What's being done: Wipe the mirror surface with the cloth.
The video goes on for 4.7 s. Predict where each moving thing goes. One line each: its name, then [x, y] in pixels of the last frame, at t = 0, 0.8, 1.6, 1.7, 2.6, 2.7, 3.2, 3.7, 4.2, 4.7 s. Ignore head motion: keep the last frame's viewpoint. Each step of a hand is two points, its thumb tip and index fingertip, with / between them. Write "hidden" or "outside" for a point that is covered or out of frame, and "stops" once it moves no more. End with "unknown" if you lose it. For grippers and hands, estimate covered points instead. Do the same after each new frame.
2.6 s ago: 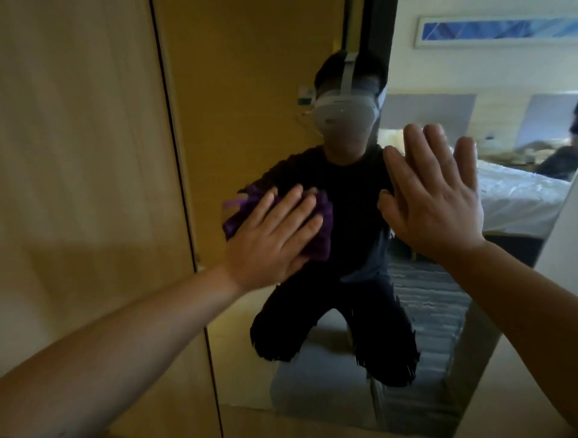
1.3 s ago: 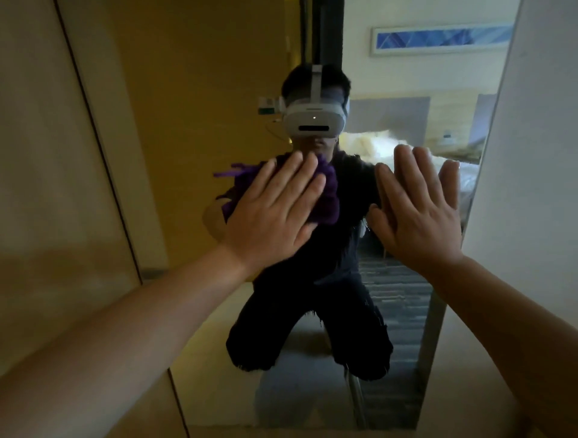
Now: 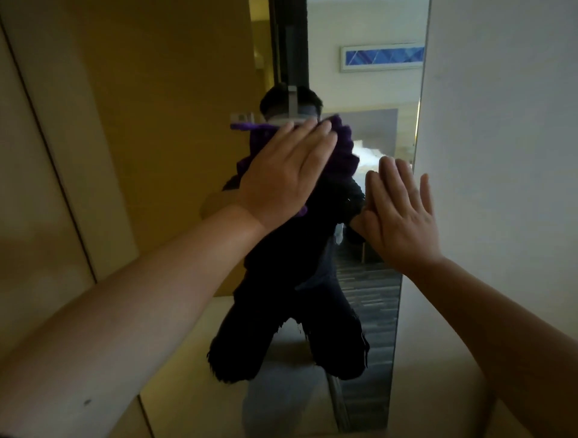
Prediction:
purple cloth: [303, 161] [299, 304] [370, 205] [374, 274] [291, 335] [250, 346] [133, 331] [165, 321] [182, 424] [195, 299]
left hand: [313, 159]/[324, 130] [312, 307]/[327, 292] [387, 217]/[395, 185] [387, 285]/[401, 257] [301, 334]/[315, 320] [264, 336]/[275, 320] [145, 318]/[155, 300] [186, 329]/[185, 304] [187, 430]/[209, 410] [207, 299]/[212, 285]
right hand: [366, 206]/[377, 170] [407, 196]/[423, 161] [403, 201]/[418, 169] [409, 198]/[417, 169] [391, 221]/[400, 184] [327, 271]/[330, 229] [250, 300]/[244, 269] [254, 296]/[246, 268] [253, 297]/[247, 269] [268, 299]/[258, 270]

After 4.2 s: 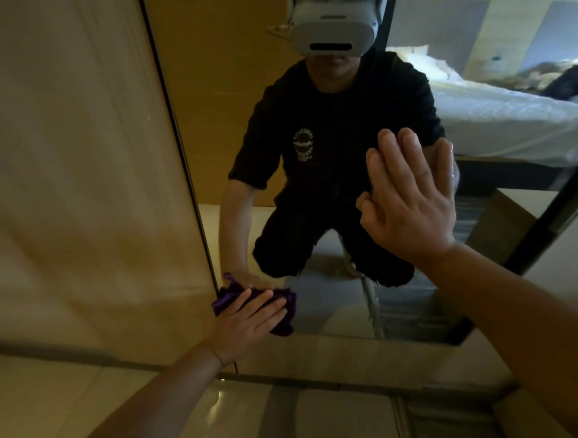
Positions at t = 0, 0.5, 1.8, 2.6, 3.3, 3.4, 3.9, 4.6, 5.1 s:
purple cloth: [256, 311] [314, 173] [409, 164] [368, 315] [469, 248] [461, 263] [399, 320] [497, 276] [431, 325]
left hand: [261, 316]/[284, 303] [328, 177]/[344, 156] [426, 160]/[446, 145] [372, 326]/[400, 312] [482, 260]/[511, 237] [468, 276]/[498, 258] [405, 331]/[435, 323] [510, 293]/[538, 273] [424, 339]/[461, 334]
right hand: [372, 187]/[379, 145] [400, 190]/[399, 147] [494, 207]/[519, 164] [498, 210]/[514, 170] [547, 197]/[575, 158] [546, 196]/[568, 160] [556, 196]/[569, 157] [545, 245]/outside [550, 244]/outside

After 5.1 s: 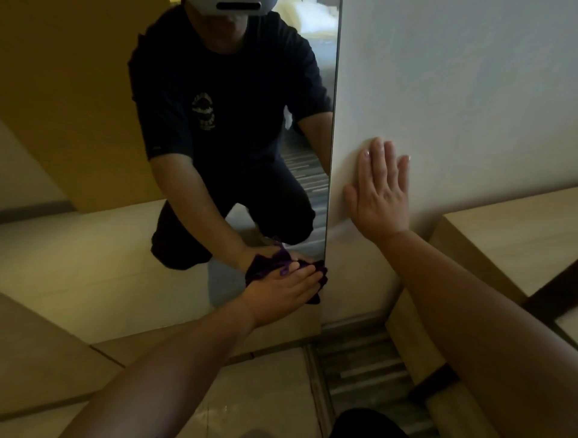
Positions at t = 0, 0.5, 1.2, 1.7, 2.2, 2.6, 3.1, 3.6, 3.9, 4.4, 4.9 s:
purple cloth: [289, 280] [141, 327] [109, 324] [119, 368] [169, 305] [179, 332] [202, 265] [222, 324] [239, 310] [254, 306] [248, 302]
left hand: [286, 295]/[314, 280] [149, 325]/[165, 300] [118, 326]/[136, 309] [121, 373]/[144, 351] [181, 307]/[194, 291] [186, 338]/[204, 320] [217, 269]/[227, 254] [226, 331]/[245, 318] [245, 315]/[264, 300] [258, 316]/[277, 304] [257, 306]/[275, 293]
right hand: [349, 182]/[367, 145] [213, 280]/[198, 253] [179, 277]/[144, 264] [178, 281]/[151, 261] [199, 246]/[181, 225] [199, 244]/[183, 222] [257, 214]/[238, 186] [253, 213]/[240, 182] [259, 211]/[240, 186] [279, 202]/[261, 174] [345, 210]/[353, 176]

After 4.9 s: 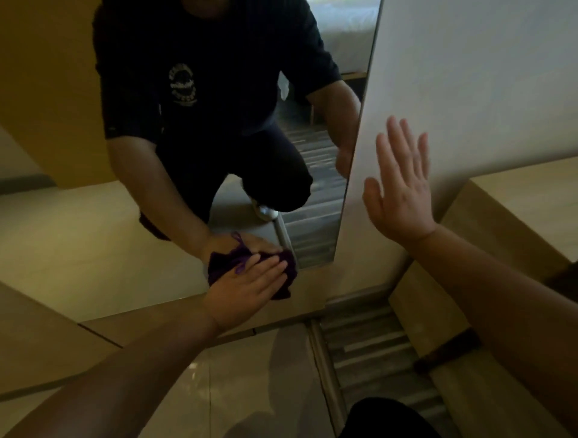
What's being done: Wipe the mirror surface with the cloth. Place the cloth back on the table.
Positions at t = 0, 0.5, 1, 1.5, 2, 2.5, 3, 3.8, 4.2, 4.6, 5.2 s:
purple cloth: [256, 275] [303, 263] [266, 282] [128, 308] outside hidden hidden hidden hidden hidden outside
left hand: [265, 279]/[285, 265] [311, 271]/[327, 257] [260, 290]/[283, 281] [121, 325]/[156, 303] [10, 306]/[56, 276] unknown
right hand: [371, 168]/[385, 125] [363, 170]/[373, 136] [362, 172]/[372, 136] [356, 181]/[371, 136] [193, 245]/[205, 164] unknown

